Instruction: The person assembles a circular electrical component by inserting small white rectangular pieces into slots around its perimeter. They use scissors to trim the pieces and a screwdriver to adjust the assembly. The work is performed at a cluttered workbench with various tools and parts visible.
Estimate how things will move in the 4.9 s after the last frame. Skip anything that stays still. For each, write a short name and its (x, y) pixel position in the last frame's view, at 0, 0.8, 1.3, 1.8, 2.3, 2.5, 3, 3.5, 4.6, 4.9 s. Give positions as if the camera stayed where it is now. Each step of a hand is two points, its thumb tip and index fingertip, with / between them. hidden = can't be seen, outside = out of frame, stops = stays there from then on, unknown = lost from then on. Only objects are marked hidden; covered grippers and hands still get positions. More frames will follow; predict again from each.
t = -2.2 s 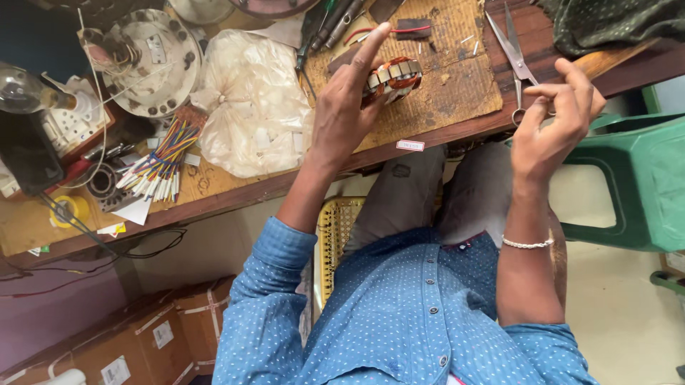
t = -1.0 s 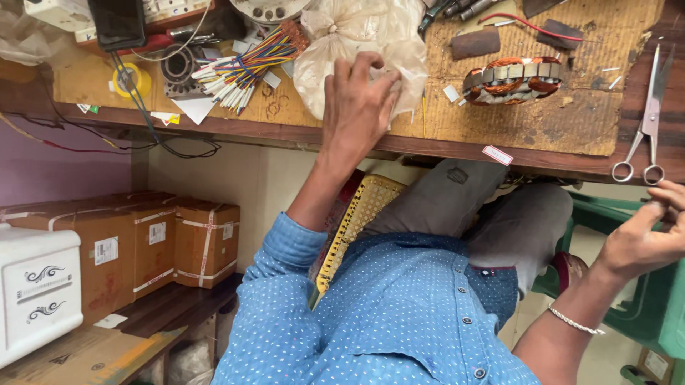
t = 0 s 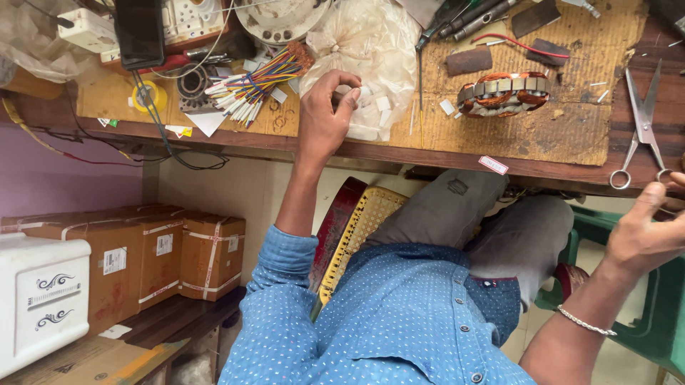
steel scissors: (643, 126) (648, 134) (647, 145) (531, 218) (592, 201) (527, 215) (512, 211) (513, 207) (682, 139) outside
small white insulation piece: (362, 92) (362, 90) (363, 88) (483, 170) (519, 203) (516, 185) (520, 176) (521, 176) (491, 186) (509, 193)
left hand: (357, 91)/(356, 85) (384, 108)/(388, 101) (357, 90)/(361, 73) (478, 165)/(483, 154) (513, 198)/(523, 190) (510, 181)/(517, 175) (516, 167)/(519, 166) (518, 168)/(521, 165) (482, 191)/(478, 184) (497, 196)/(495, 189)
right hand: (657, 196)/(667, 183) (645, 189)/(675, 172) (621, 197)/(670, 164) (488, 265)/(489, 232) (517, 229)/(524, 205) (481, 267)/(477, 227) (471, 277)/(460, 233) (470, 274)/(463, 234) (679, 166)/outside (508, 199)/(516, 182)

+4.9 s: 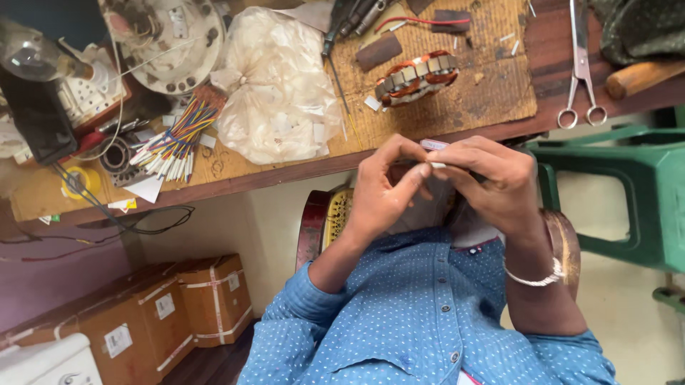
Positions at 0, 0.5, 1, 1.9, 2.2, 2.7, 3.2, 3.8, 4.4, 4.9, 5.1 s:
small white insulation piece: (437, 165) (440, 166) (431, 164) (425, 182) (427, 183) (414, 165) (404, 163) (432, 163) (419, 181) (419, 171) (419, 167)
left hand: (427, 170)/(425, 163) (434, 169)/(437, 161) (420, 163)/(422, 153) (417, 185)/(422, 178) (422, 186)/(426, 178) (409, 170)/(406, 160) (406, 165)/(400, 158) (430, 169)/(428, 159) (411, 182)/(414, 176) (407, 172)/(408, 166) (410, 170)/(413, 162)
right hand: (438, 170)/(438, 153) (451, 169)/(451, 164) (436, 166)/(443, 148) (431, 178)/(436, 175) (428, 182)/(438, 173) (416, 165)/(420, 154) (407, 163)/(409, 159) (433, 167)/(441, 155) (415, 183)/(425, 179) (413, 162)/(422, 161) (419, 176)/(421, 164)

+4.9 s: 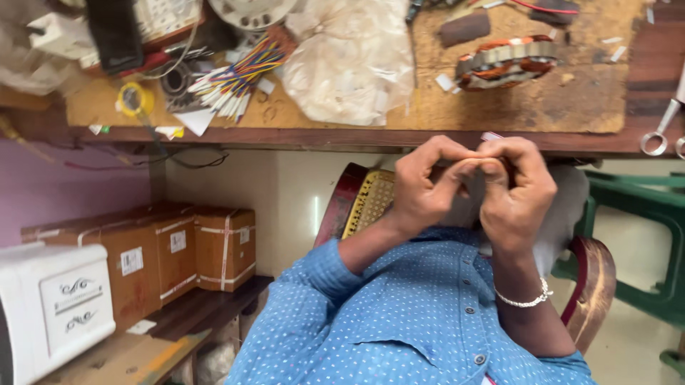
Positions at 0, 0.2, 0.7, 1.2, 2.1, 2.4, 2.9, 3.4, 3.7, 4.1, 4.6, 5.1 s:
copper-wound motor stator: (506, 62) (506, 62) (506, 62) (506, 62) (506, 62) (506, 62) (516, 49) (514, 54) stops
small white insulation piece: (486, 165) (486, 161) (521, 164) (478, 192) (494, 182) (552, 80) (537, 60) (531, 58) (528, 59) (530, 61) (527, 61) (520, 61)
left hand: (471, 165)/(473, 159) (476, 162)/(479, 155) (462, 176)/(464, 166) (467, 197)/(478, 182) (489, 189)/(495, 164) (504, 109)/(533, 39) (511, 67)/(542, 13) (502, 70)/(539, 21) (502, 71)/(543, 23) (505, 73)/(544, 23) (499, 75)/(541, 24) (503, 72)/(536, 21)
right hand: (483, 154)/(489, 157) (487, 169)/(489, 158) (525, 161)/(531, 157) (489, 188)/(490, 183) (507, 181)/(502, 179) (561, 78)/(570, 70) (547, 54)/(552, 53) (535, 58)/(547, 53) (547, 71)/(538, 64) (551, 84)/(540, 66) (546, 87)/(535, 64) (536, 77)/(537, 66)

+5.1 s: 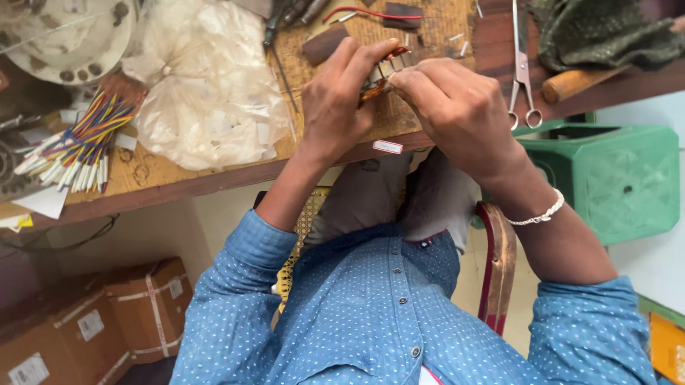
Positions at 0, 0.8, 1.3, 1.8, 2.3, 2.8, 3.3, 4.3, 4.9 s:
copper-wound motor stator: (383, 70) (375, 68) (380, 84) (375, 82) (370, 74) (377, 86) (374, 87) (376, 77) (374, 78)
small white insulation piece: (390, 77) (385, 77) (397, 94) (378, 97) hidden hidden hidden hidden hidden
left hand: (380, 84)/(392, 37) (370, 86)/(380, 33) (381, 100)/(397, 54) (367, 102)/(391, 57) (387, 86)/(378, 51) (401, 91)/(394, 59) (390, 95)/(396, 54) (392, 109)/(354, 27) (371, 101)/(330, 37)
right hand: (408, 90)/(406, 81) (384, 84)/(397, 69) (399, 97)/(411, 93) (410, 106)/(424, 57) (397, 91)/(404, 45) (413, 93)/(417, 50) (409, 95)/(416, 54) (417, 87)/(417, 39) (425, 79)/(433, 47)

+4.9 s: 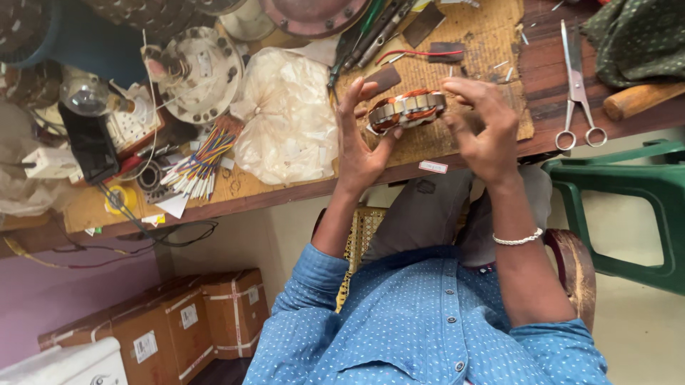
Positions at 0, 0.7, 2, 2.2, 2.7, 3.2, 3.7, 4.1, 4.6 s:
copper-wound motor stator: (407, 110) (417, 111) (418, 121) (416, 118) (422, 111) (424, 111) (413, 116) stops
left hand: (398, 130)/(357, 81) (426, 123)/(412, 63) (398, 150)/(386, 130) (380, 130)/(373, 119) (399, 126)/(392, 120) (411, 132)/(408, 127) (373, 140)/(369, 131) (385, 145)/(378, 137) (391, 137)/(385, 134)
right hand: (438, 110)/(446, 83) (448, 111)/(450, 97) (433, 116)/(439, 87) (427, 116)/(433, 86) (430, 117)/(436, 85) (433, 118)/(439, 85) (428, 117)/(434, 83) (425, 115)/(431, 85) (420, 117)/(430, 88)

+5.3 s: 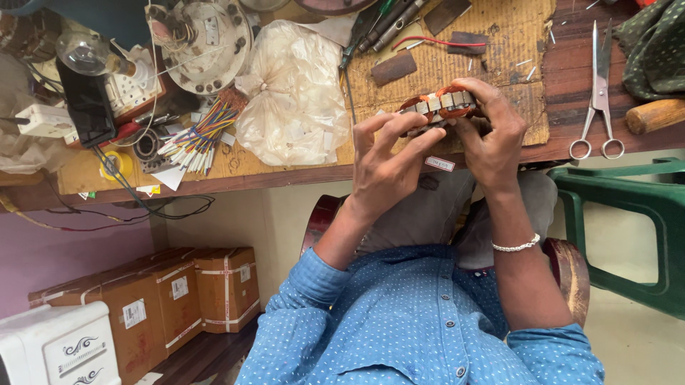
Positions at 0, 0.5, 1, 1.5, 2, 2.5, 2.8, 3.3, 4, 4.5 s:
steel scissors: (599, 94) (599, 94) (599, 94) (599, 94) (599, 94) (598, 92) (599, 89) (567, 181) (468, 205) (467, 203)
small white insulation piece: hidden hidden hidden hidden hidden (269, 132) (361, 148) (442, 171) (462, 172) (457, 168)
left hand: (420, 141)/(437, 129) (426, 123)/(424, 92) (431, 134)/(406, 84) (286, 136)/(278, 124) (284, 129)/(277, 124) (277, 136)/(262, 118) (356, 150)/(362, 144) (434, 168)/(443, 158) (458, 162)/(460, 164) (455, 158)/(455, 158)
right hand: (447, 113)/(460, 82) (451, 112)/(464, 82) (450, 111)/(458, 84) (429, 120)/(452, 78) (476, 120)/(480, 80) (594, 141)/(618, 131) (579, 147)/(605, 134) (506, 229)/(511, 206) (456, 276)/(439, 230) (458, 268)/(447, 242)

